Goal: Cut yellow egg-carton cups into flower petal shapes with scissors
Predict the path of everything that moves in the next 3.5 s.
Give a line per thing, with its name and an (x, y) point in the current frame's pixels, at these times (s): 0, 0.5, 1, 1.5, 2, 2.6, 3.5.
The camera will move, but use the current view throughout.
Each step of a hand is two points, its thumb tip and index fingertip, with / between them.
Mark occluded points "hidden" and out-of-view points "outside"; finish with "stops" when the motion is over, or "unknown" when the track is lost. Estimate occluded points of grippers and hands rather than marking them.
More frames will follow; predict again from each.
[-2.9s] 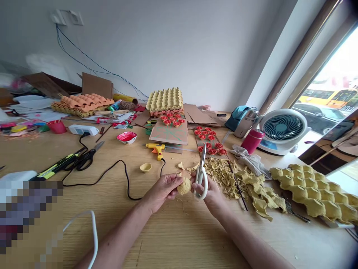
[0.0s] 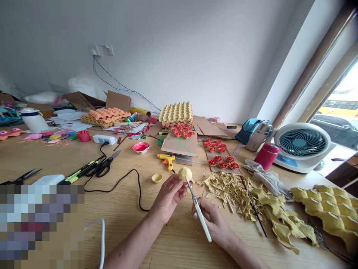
white-handled scissors: (197, 206) (197, 206) (199, 208) (197, 210) (197, 212) (197, 208) (211, 194)
left hand: (184, 181)/(181, 181) (184, 181)/(181, 181) (183, 181)/(181, 180) (189, 184)/(187, 184) (189, 183)/(188, 187) (182, 177)/(180, 180) (179, 184)/(182, 188)
right hand: (192, 212)/(196, 217) (192, 211)/(197, 218) (194, 210)/(202, 219) (192, 210)/(201, 220) (193, 212)/(201, 222) (192, 212)/(199, 220) (207, 197)/(207, 205)

